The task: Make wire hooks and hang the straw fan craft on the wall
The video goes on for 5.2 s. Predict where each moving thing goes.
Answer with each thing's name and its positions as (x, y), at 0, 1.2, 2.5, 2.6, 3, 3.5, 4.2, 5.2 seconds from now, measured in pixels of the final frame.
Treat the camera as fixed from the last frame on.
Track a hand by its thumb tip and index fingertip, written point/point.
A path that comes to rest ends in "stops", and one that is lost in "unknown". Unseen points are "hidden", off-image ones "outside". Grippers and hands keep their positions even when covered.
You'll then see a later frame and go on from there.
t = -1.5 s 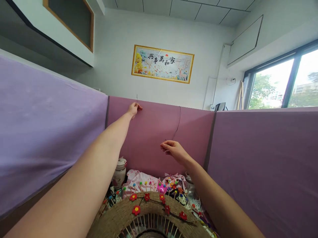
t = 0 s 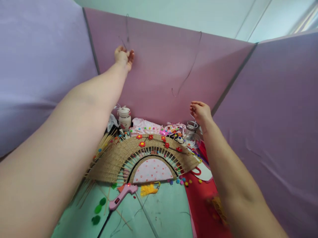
straw fan with red flowers: (148, 155) (152, 160) (229, 56) (213, 61) (191, 86) (180, 40) (157, 46) (156, 83)
left hand: (129, 52)/(122, 43) (117, 139)/(113, 133) (121, 108)/(123, 110) (130, 95)/(136, 99) (150, 101)/(151, 102) (155, 79)/(153, 74) (142, 76)/(141, 71) (146, 101)/(144, 99)
right hand: (190, 106)/(192, 103) (166, 171)/(168, 175) (258, 97)/(280, 88) (236, 103)/(250, 98) (215, 105)/(215, 99) (204, 87)/(200, 88) (173, 77)/(176, 78) (166, 104)/(169, 104)

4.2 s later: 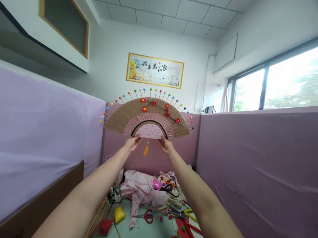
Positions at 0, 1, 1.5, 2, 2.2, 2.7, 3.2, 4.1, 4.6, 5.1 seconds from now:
straw fan with red flowers: (149, 119) (149, 137) (154, 140) (157, 143) (158, 144) (155, 142) (153, 144) outside outside outside
long thin wire: (172, 114) (172, 114) (172, 114) (172, 114) (172, 114) (172, 114) (172, 114) (170, 130) (173, 125) (151, 115)
left hand: (140, 135)/(139, 132) (141, 152)/(139, 150) (147, 154)/(145, 152) (150, 157)/(148, 156) (150, 157)/(148, 157) (149, 156)/(147, 155) (145, 159)/(143, 158) outside unknown
right hand: (160, 135)/(162, 135) (158, 153)/(160, 153) (163, 158)/(165, 156) (165, 160)/(168, 159) (165, 161)/(168, 161) (165, 157)/(165, 158) (158, 182)/(159, 178) (172, 138)/(171, 138) (162, 135)/(163, 135) (153, 136)/(153, 136)

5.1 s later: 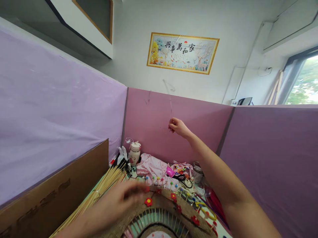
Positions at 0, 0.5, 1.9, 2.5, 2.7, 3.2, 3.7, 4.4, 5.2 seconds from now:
long thin wire: (170, 102) (160, 136) hidden (164, 133) (171, 129) (171, 127) (171, 129) (167, 134) (161, 163)
left hand: (144, 200)/(147, 188) (132, 122)/(130, 134) (153, 138)/(151, 148) (162, 148)/(169, 155) (159, 147)/(163, 168) (160, 149)/(166, 165) (153, 151)/(155, 155) (154, 159)/(152, 168) (155, 166)/(158, 167)
right hand: (171, 125)/(171, 125) (187, 163)/(192, 164) (172, 128)/(177, 126) (175, 127)/(179, 125) (181, 127)/(188, 128) (184, 122)/(183, 127) (174, 153)/(171, 153) (178, 153)/(176, 159) (162, 148)/(171, 149)

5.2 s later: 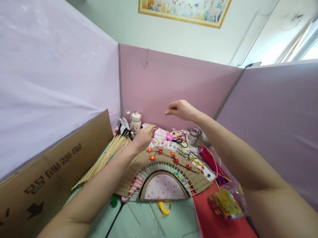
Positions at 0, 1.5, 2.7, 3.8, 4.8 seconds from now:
long thin wire: (161, 129) (165, 105) (160, 115) (183, 110) (156, 86)
left hand: (157, 130)/(160, 131) (140, 119)/(142, 122) (140, 123)/(142, 125) (138, 130)/(142, 127) (148, 108)/(149, 116)
right hand: (163, 113)/(172, 114) (159, 132)/(159, 135) (156, 129)/(155, 133) (170, 134)/(173, 139) (163, 120)/(160, 123)

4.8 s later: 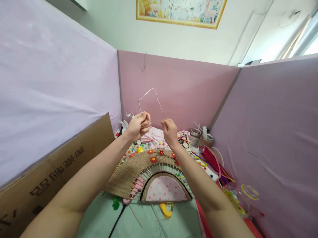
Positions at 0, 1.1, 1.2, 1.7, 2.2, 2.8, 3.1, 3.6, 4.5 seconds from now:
long thin wire: (153, 89) (133, 113) (134, 113) (132, 107) (151, 104) (161, 103) (162, 101) (160, 103) (167, 121)
left hand: (146, 111)/(147, 118) (138, 116)/(143, 126) (138, 116)/(143, 125) (138, 112)/(144, 125) (138, 111)/(145, 124) (147, 124)/(158, 129) (148, 122)/(150, 129) (151, 124)/(149, 131) (165, 118)/(183, 133)
right hand: (162, 122)/(159, 125) (157, 139)/(156, 141) (159, 137)/(158, 140) (161, 134)/(159, 142) unknown

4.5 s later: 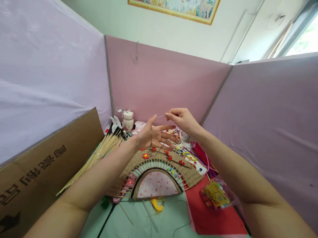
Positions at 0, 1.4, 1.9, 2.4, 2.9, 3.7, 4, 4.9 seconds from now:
long thin wire: (159, 117) (162, 126) (162, 131) (158, 123) (155, 142) (156, 124) (149, 120) (172, 159)
left hand: (157, 113)/(176, 130) (156, 128)/(152, 133) (159, 127)/(156, 134) (160, 145)/(169, 143) (163, 148)/(157, 155) (155, 128)/(151, 129) (157, 130)/(164, 135) (158, 199)/(181, 178)
right hand: (166, 114)/(168, 121) (171, 123)/(169, 135) (170, 125)/(169, 135) (171, 123)/(167, 133) (154, 136)/(168, 142) (162, 121)/(170, 132) (155, 143)/(157, 153) (153, 208)/(163, 220)

